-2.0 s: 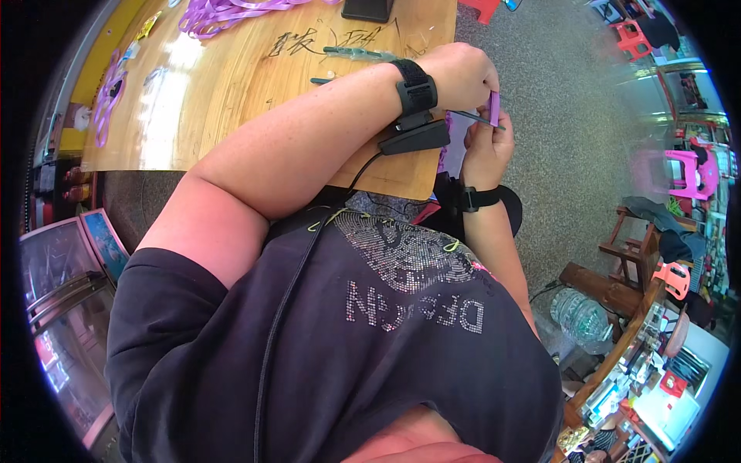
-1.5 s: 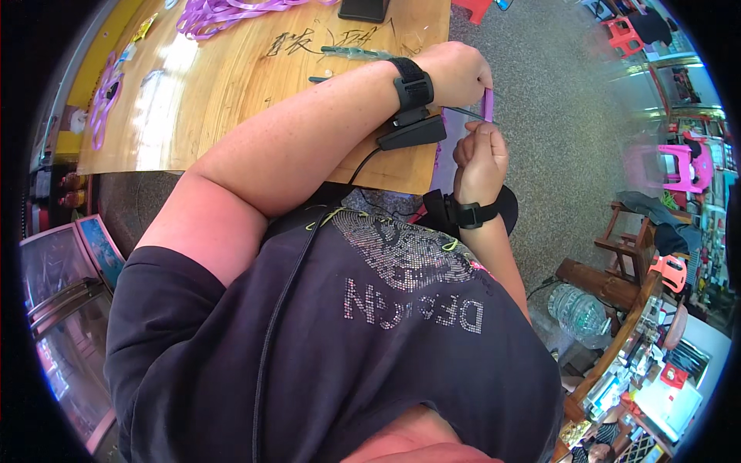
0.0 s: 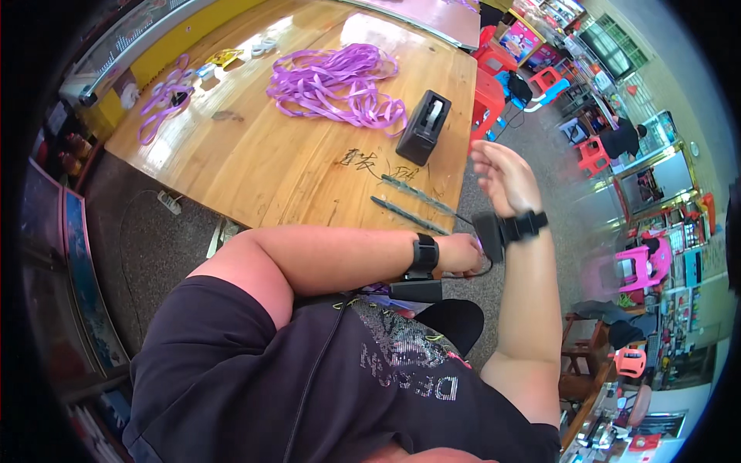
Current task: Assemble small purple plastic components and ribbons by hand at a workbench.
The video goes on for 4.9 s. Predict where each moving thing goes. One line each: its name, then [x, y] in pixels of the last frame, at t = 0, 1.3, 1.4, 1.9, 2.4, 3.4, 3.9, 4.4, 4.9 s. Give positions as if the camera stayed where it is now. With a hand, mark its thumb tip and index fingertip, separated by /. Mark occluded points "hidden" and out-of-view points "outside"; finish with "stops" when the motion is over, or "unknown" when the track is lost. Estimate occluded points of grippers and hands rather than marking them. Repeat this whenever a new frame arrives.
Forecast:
piece of clear tape: hidden [424, 145] [426, 147] hidden hidden [502, 236] hidden hidden hidden
left hand: [477, 267]/[477, 270] [482, 268]/[486, 270] [478, 273]/[479, 274] [471, 269]/[475, 265] [470, 274]/[477, 260] [462, 270]/[475, 256] stops
right hand: [491, 150]/[479, 148] [424, 152]/[424, 154] [427, 155]/[427, 157] [499, 187]/[490, 175] [483, 235]/[475, 222] [503, 234]/[498, 238] [473, 243]/[456, 234] [478, 239]/[467, 237] [481, 245]/[470, 245]

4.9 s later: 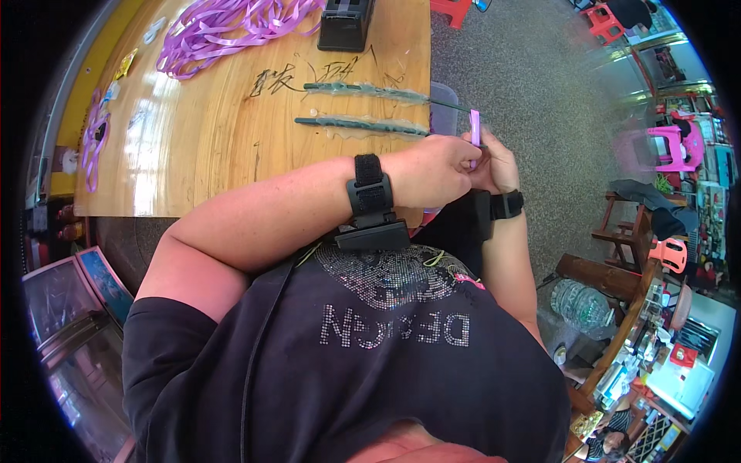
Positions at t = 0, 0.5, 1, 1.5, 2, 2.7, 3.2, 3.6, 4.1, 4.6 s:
left hand: [457, 178]/[477, 167] [459, 179]/[482, 156] [458, 179]/[475, 167] [457, 178]/[472, 173] [459, 179]/[480, 161] [486, 151]/[487, 160] [548, 349]/[549, 335] [587, 337]/[589, 319] [587, 334]/[590, 312] [561, 321]/[571, 298]
right hand: [485, 132]/[470, 134] [500, 126]/[482, 131] [478, 128]/[461, 135] [475, 125]/[457, 128] [483, 118]/[467, 126] [503, 167]/[494, 161] [507, 205]/[498, 199] stops

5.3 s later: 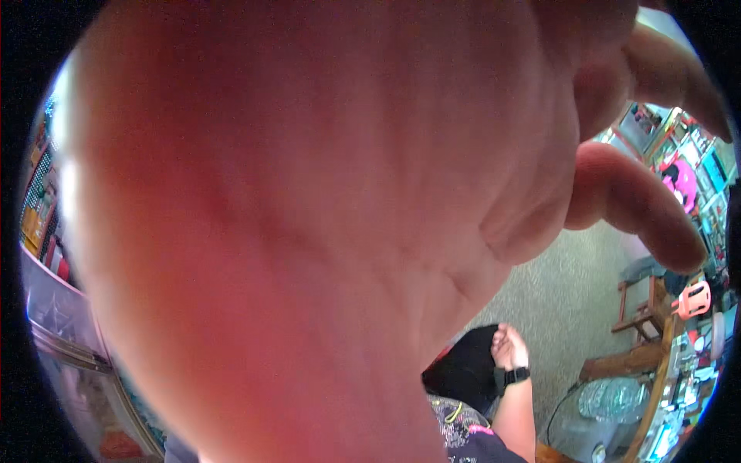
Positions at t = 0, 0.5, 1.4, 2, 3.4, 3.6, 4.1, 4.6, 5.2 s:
purple ribbon strip: hidden hidden hidden [408, 198] [489, 262] [462, 247] [462, 252] [452, 260] [457, 258]
left hand: [492, 95]/[501, 80] [443, 197]/[453, 179] [319, 141]/[312, 139] [454, 128]/[470, 125] [454, 219]/[457, 214] [456, 225]/[459, 221] [456, 232]/[455, 230] [457, 239]/[449, 242] [457, 237]/[449, 238]
right hand: [512, 329]/[503, 327] [514, 319]/[506, 317] [513, 322]/[505, 319] [515, 320]/[508, 318] [491, 251]/[491, 244] [470, 250]/[469, 247] [469, 258]/[468, 251] [455, 254]/[450, 246] [456, 269]/[448, 269]

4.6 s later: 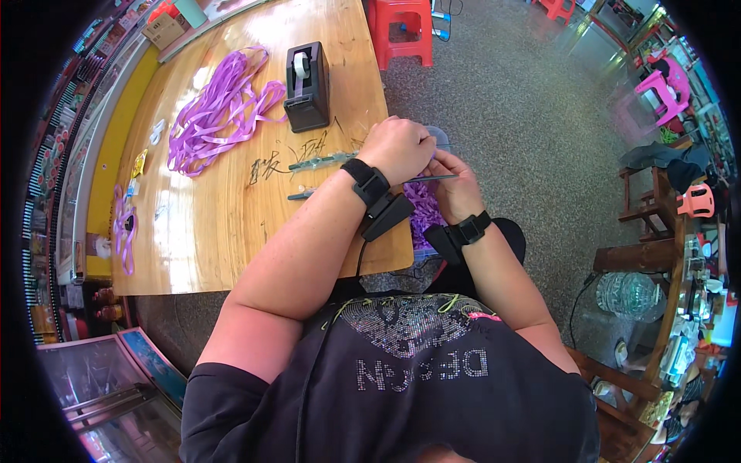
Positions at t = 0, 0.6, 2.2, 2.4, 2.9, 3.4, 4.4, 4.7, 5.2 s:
purple ribbon strip: [431, 168] [436, 164] [438, 169] [438, 169] [469, 194] [445, 117] [440, 163] stops
left hand: [431, 142]/[423, 147] [430, 139]/[422, 142] [432, 139]/[429, 137] [432, 139]/[429, 136] [435, 162]/[444, 154] [446, 143]/[444, 141] [433, 136]/[431, 134] [433, 140]/[432, 138] [432, 143]/[431, 144]
right hand: [433, 159]/[425, 151] [438, 177]/[428, 179] [440, 192]/[434, 191] [441, 193]/[436, 192] [477, 165]/[467, 181] [493, 85]/[470, 83] [436, 136]/[433, 134] [442, 138]/[436, 138] [439, 161]/[427, 150]

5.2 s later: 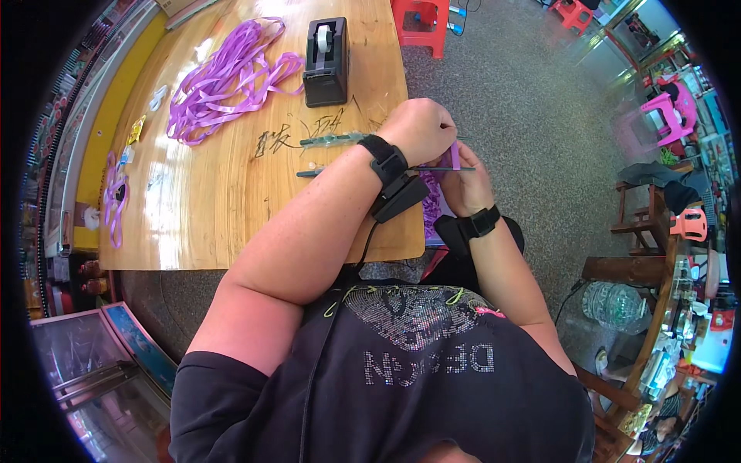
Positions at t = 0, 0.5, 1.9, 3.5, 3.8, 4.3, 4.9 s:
purple ribbon strip: [455, 156] [455, 155] [482, 138] [454, 154] stops
left hand: [449, 134]/[447, 135] [448, 132]/[449, 138] [466, 156]/[464, 152] [443, 135]/[448, 136] [445, 136]/[449, 139] [444, 136]/[447, 135] [444, 135]/[449, 132]
right hand: [452, 153]/[441, 140] [447, 158]/[438, 154] [525, 153]/[495, 147] [457, 145]/[443, 133] [440, 155]/[438, 142] [446, 148]/[440, 140] [447, 167]/[438, 169]

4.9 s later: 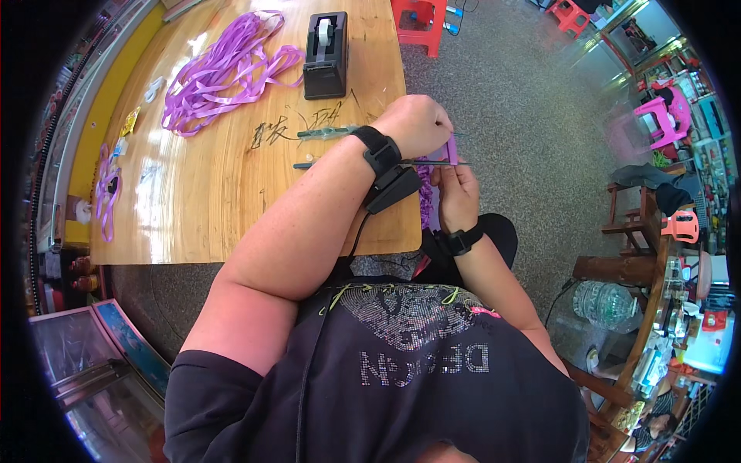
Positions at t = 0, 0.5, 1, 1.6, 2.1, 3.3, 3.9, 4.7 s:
piece of clear tape: hidden hidden hidden hidden [326, 55] [345, 103] [444, 137] [439, 132]
left hand: [442, 130]/[446, 128] [442, 130]/[445, 127] [455, 189]/[456, 194] [455, 182]/[458, 172] [466, 179]/[468, 173] [476, 195]/[482, 178] [462, 202]/[464, 174] unknown
right hand: [444, 163]/[435, 165] [450, 169]/[440, 174] [455, 173]/[447, 178] [479, 94]/[461, 100] [327, 54]/[337, 62] [352, 97]/[357, 98] [455, 139]/[444, 124] [446, 133]/[436, 118]

